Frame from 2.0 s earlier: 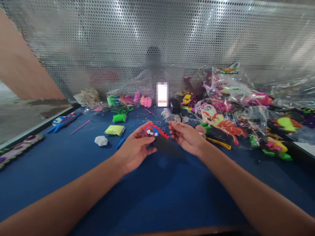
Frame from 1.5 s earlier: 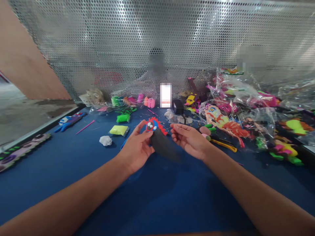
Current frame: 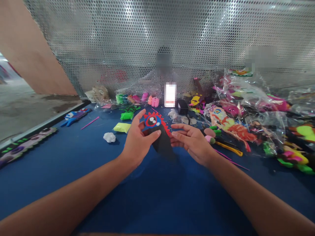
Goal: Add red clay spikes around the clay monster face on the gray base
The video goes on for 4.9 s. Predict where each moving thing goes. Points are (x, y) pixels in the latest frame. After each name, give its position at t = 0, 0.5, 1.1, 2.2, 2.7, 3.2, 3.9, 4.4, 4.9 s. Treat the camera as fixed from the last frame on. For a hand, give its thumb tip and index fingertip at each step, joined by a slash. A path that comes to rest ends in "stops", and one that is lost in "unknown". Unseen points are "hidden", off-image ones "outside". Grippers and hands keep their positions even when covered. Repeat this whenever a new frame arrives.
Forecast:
gray base with clay monster face: (159, 134) (159, 133) (162, 133) (168, 159) stops
red clay in plastic wrapper: hidden hidden hidden (163, 137) (166, 136) (163, 139) (159, 141) (157, 143) (153, 140)
small red clay piece: hidden hidden hidden hidden hidden hidden (182, 123) (182, 128) outside
left hand: (162, 132)/(147, 110) (162, 133)/(147, 111) (163, 132)/(141, 109) (161, 140)/(164, 130) (163, 140)/(165, 137) (167, 141)/(165, 138) (158, 135)/(163, 130) (160, 142)/(165, 129) outside
right hand: (172, 134)/(171, 128) (170, 138)/(170, 131) (169, 141)/(170, 128) (168, 144)/(166, 132) (171, 137)/(166, 136) (170, 135)/(169, 140) (183, 124)/(182, 122) (184, 126)/(181, 125) outside/(203, 231)

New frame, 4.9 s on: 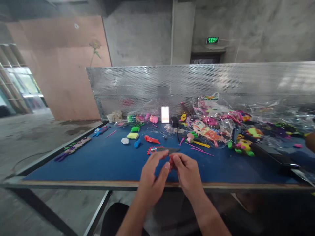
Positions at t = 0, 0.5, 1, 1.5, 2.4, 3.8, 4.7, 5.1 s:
small red clay piece: (171, 159) (172, 181) hidden hidden (178, 175) hidden hidden hidden
left hand: (168, 166)/(170, 154) (172, 182)/(178, 182) (161, 168)/(166, 163) (160, 169)/(164, 167) (174, 177)/(180, 174) (190, 186)/(187, 160) (165, 171)/(186, 162) (164, 161)/(185, 160)
right hand: (173, 156)/(168, 158) (172, 174)/(173, 192) (163, 163)/(167, 174) (163, 166)/(155, 169) (179, 174)/(174, 177) (190, 161)/(182, 157) (185, 161)/(181, 156) (184, 159)/(180, 157)

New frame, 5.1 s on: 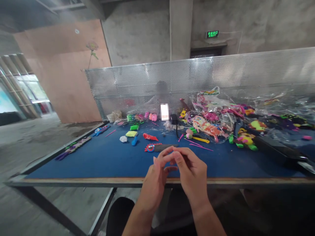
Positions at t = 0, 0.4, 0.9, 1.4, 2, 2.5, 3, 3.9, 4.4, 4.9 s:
small red clay piece: hidden hidden (172, 152) (169, 156) (164, 166) (165, 159) (167, 157) (168, 159) (170, 160) (167, 161)
left hand: (155, 156)/(178, 154) (151, 154)/(175, 151) (155, 157)/(172, 153) (165, 159)/(171, 155) (164, 164)/(166, 168) (167, 162)/(172, 158) (168, 154)/(172, 160) (168, 158)/(168, 162) (168, 161)/(171, 162) (167, 160)/(168, 164)
right hand: (176, 153)/(173, 152) (171, 156)/(172, 149) (174, 158)/(173, 153) (174, 159)/(172, 157) (167, 168)/(161, 164) (171, 159)/(165, 157) (170, 157)/(167, 158) (169, 159)/(167, 160) (169, 161)/(165, 159) (167, 164)/(164, 160)

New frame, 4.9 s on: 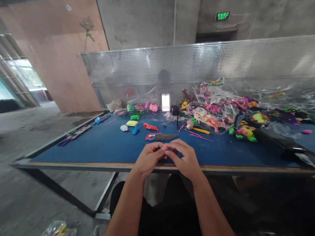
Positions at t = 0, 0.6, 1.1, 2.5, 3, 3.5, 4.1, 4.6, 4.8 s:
red clay in plastic wrapper: (151, 127) (151, 127) (151, 127) (151, 127) (151, 127) (151, 123) (148, 117) stops
small red clay piece: (168, 149) (170, 140) (166, 119) hidden (167, 122) (167, 122) (171, 121) (167, 123) (165, 123)
left hand: (168, 148)/(168, 152) (169, 142)/(173, 142) (166, 120)/(168, 124) unknown
right hand: (168, 151)/(165, 148) (174, 141)/(177, 153) (166, 117)/(167, 125) unknown

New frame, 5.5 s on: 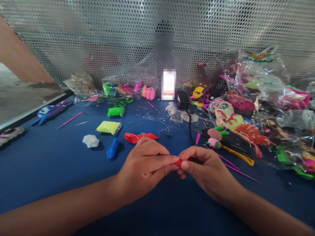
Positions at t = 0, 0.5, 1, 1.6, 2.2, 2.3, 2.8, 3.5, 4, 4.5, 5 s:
red clay in plastic wrapper: (139, 137) (139, 137) (139, 137) (148, 138) (167, 156) (172, 159) (164, 142) (153, 134) (150, 139) (148, 133) (148, 133)
small red clay piece: (179, 163) (181, 175) (178, 170) (180, 158) (181, 149) hidden hidden hidden hidden hidden hidden
blue clay lump: (113, 149) (113, 149) (113, 149) (113, 149) (113, 149) (113, 149) (113, 149) (109, 154) (144, 148) (146, 144) (145, 138)
left hand: (176, 165)/(182, 162) (180, 175)/(186, 176) (179, 173)/(182, 169) (152, 144)/(149, 137) (167, 160)/(171, 149) (170, 164)/(173, 152) (169, 158)/(168, 129) (125, 143)/(117, 138) (150, 154)/(151, 141) (152, 145)/(154, 141) (150, 140)/(154, 136)
right hand: (180, 166)/(181, 162) (180, 179)/(184, 169) (179, 172)/(176, 176) (194, 140)/(197, 156) (179, 151)/(178, 148) (178, 154)/(173, 152) (172, 140)/(166, 138) (162, 130)/(161, 130) (152, 147)/(151, 139) (160, 139)/(158, 144) (160, 140)/(155, 135)

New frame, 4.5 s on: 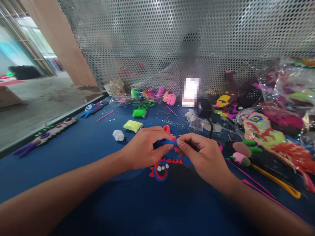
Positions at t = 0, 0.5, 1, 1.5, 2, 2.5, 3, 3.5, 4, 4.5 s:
blue clay lump: (167, 143) (167, 138) (165, 142) (149, 146) hidden hidden hidden hidden hidden hidden
small blue clay piece: hidden hidden (179, 142) (183, 137) (180, 141) (175, 147) stops
left hand: (172, 146)/(174, 143) (171, 141)/(174, 138) (170, 143)/(171, 147) (155, 154)/(154, 148) (174, 150)/(176, 147) (172, 149)/(177, 144) (173, 147)/(178, 145) (177, 154)/(178, 148) (176, 153)/(180, 147) (173, 150)/(178, 146)
right hand: (180, 142)/(178, 147) (180, 142)/(175, 137) (182, 141)/(179, 143) (185, 136)/(183, 133) (174, 146)/(172, 146) (176, 145)/(173, 150) (176, 144)/(173, 152) (176, 147)/(176, 158) (175, 147)/(176, 158) (178, 146)/(175, 156)

